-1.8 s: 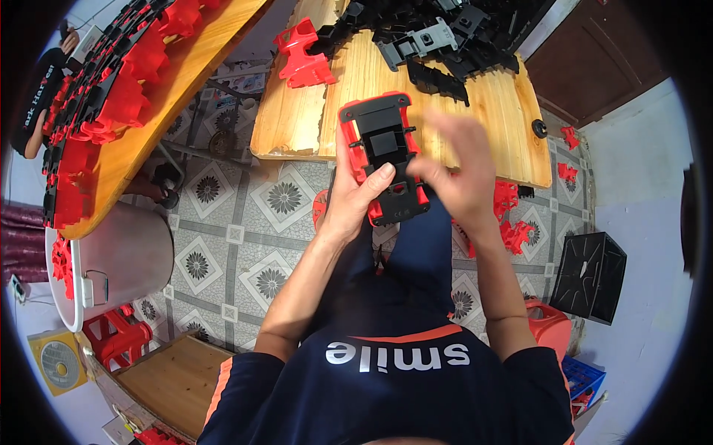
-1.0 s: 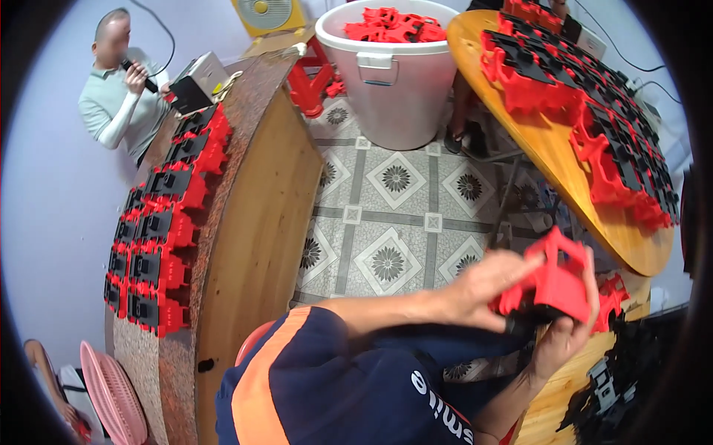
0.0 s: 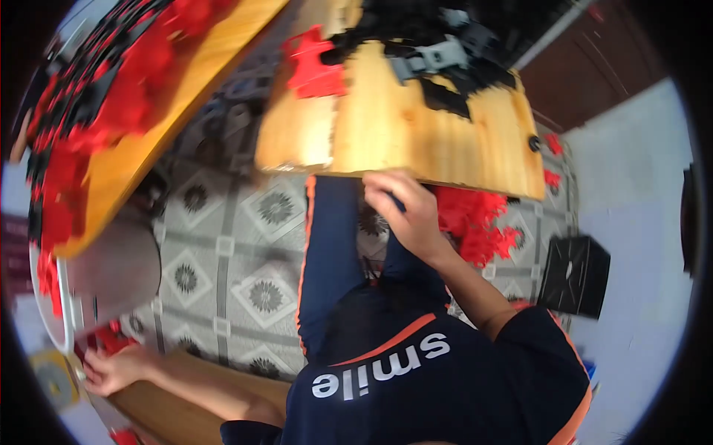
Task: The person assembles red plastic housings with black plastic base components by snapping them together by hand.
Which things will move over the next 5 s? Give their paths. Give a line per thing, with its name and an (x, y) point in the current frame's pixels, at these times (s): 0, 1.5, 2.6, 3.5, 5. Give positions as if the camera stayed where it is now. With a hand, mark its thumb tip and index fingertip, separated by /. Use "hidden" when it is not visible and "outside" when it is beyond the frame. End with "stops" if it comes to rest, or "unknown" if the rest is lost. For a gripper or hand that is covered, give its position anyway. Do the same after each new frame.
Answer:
red plastic housing: (313, 63) (352, 124) (151, 229) hidden hidden
black plastic base: (429, 59) (386, 112) (246, 244) hidden hidden
left hand: (81, 341)/(70, 351) (346, 117)/(308, 100) (219, 275)/(123, 276) (36, 247)/(35, 244) (342, 127)/(330, 99)
right hand: (372, 198)/(372, 177) (393, 139)/(411, 123) (333, 258)/(305, 100) (464, 163)/(464, 148) (549, 173)/(565, 173)

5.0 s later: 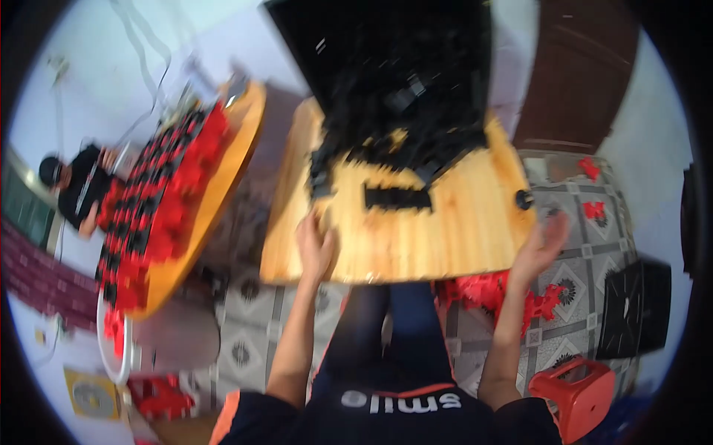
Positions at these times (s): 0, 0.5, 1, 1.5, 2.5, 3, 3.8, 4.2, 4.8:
black plastic base: (398, 198) (398, 198) (398, 198) (398, 198) (398, 198) (398, 198) (398, 198) (404, 190) (367, 251)
red plastic housing: hidden hidden hidden hidden (343, 251) (309, 234) (355, 235) (361, 265) (360, 272)
red plastic housing: hidden hidden hidden hidden hidden (320, 211) (304, 224) stops
red plastic housing: hidden hidden hidden hidden hidden (324, 196) (306, 197) stops
left hand: (330, 232)/(315, 212) (434, 267)/(441, 255) (464, 264)/(464, 246) (467, 270)/(465, 251) (350, 266)/(301, 240) (296, 226)/(278, 225) (334, 236)/(297, 208) (333, 267)/(354, 243) (342, 256)/(351, 235)
right hand: (542, 226)/(564, 217) (488, 323)/(506, 323) (516, 262)/(546, 262) (520, 283)/(523, 249) (383, 243)/(377, 213) (345, 217)/(364, 202) (371, 290)/(376, 277) (424, 191)/(424, 181) (374, 280)/(374, 262)

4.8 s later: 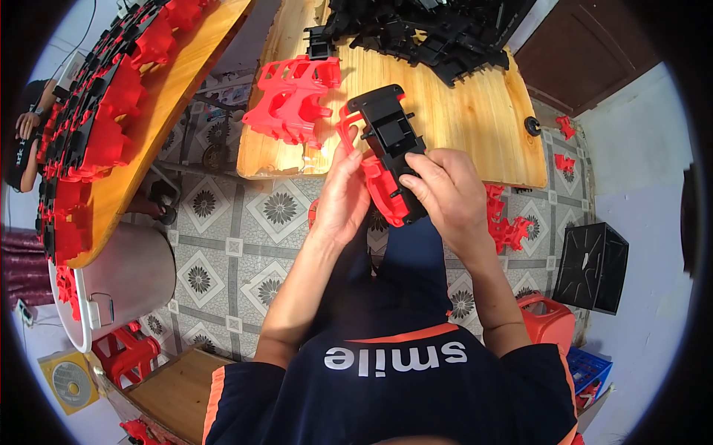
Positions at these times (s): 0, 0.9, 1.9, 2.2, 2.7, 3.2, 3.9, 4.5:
black plastic base: (393, 145) (385, 184) (69, 331) (102, 413) hidden hidden hidden hidden
red plastic housing: (373, 172) (359, 190) (86, 341) (112, 413) hidden hidden hidden hidden
red plastic housing: (286, 117) (286, 117) (286, 117) (286, 117) (286, 117) (293, 116) (385, 153) (372, 137)
left hand: (357, 150)/(357, 127) (364, 164)/(337, 130) (92, 321)/(79, 351) (99, 405)/(104, 408) (90, 415)/(89, 406) (240, 126)/(226, 109) (366, 129)/(364, 113) (323, 125)/(331, 106)
right hand: (407, 180)/(415, 158) (394, 139)/(396, 115) (263, 188)/(241, 119) (304, 195)/(290, 179) (356, 216)/(346, 202) (324, 84)/(331, 77) (432, 77)/(423, 71) (456, 105)/(461, 93)

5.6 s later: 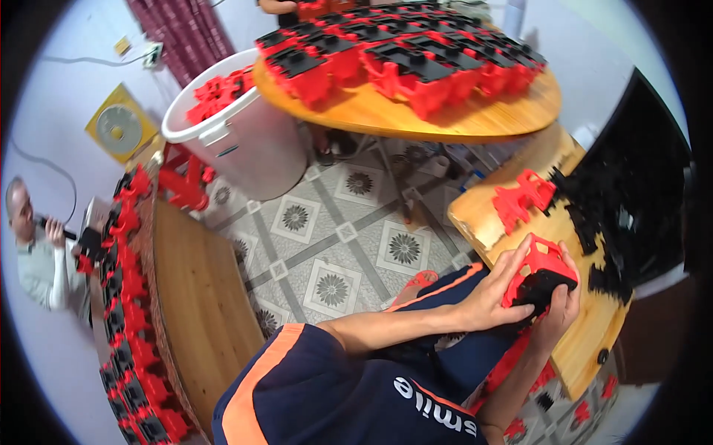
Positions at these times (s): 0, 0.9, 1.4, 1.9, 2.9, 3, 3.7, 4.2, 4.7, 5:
red plastic housing: (539, 265) (191, 137) (284, 57) hidden hidden hidden hidden hidden hidden hidden
black plastic base: (543, 290) (183, 118) (279, 43) hidden hidden hidden hidden hidden hidden hidden
red plastic housing: (524, 200) (524, 200) (524, 200) (524, 200) (500, 224) (501, 227) (488, 228) (492, 234) (496, 242) (506, 258)
black plastic base: hidden hidden hidden hidden (568, 267) (557, 269) (522, 237) (523, 257) (511, 251) (521, 271)
left hand: (528, 311)/(526, 235) (180, 123)/(170, 140) (274, 40)/(281, 46) (240, 76)/(224, 66) (480, 211)/(489, 210) (476, 208)/(491, 213) (470, 212)/(483, 206) (481, 226)/(479, 207) (502, 260)/(502, 220) (514, 280)/(513, 225)
right hand: (565, 283)/(566, 253) (497, 280)/(501, 264) (505, 313)/(510, 302) (518, 270)/(537, 259) (571, 285)/(583, 285) (563, 291)/(572, 288) (527, 262)/(532, 252) (512, 279)/(528, 266) (492, 279)/(511, 264) (547, 239)/(554, 230)

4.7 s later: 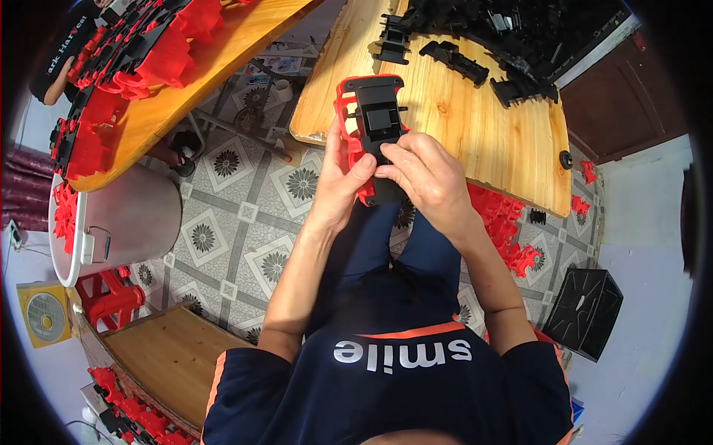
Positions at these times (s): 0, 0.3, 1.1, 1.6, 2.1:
red plastic housing: hidden hidden (23, 205) (64, 126) (82, 84)
black plastic base: hidden hidden (16, 204) (53, 123) (72, 80)
red plastic housing: (352, 139) (377, 146) (49, 266) (55, 166) (83, 100)
black plastic base: (379, 133) (408, 145) (50, 248) (43, 162) (71, 93)
left hand: (374, 152)/(351, 107) (406, 161)/(367, 103) (50, 263)/(50, 256) (38, 169)/(45, 167) (63, 101)/(71, 105)
right hand: (381, 177)/(389, 148) (414, 93)/(419, 77) (52, 148)/(52, 121) (69, 120)/(54, 127) (89, 66)/(78, 76)

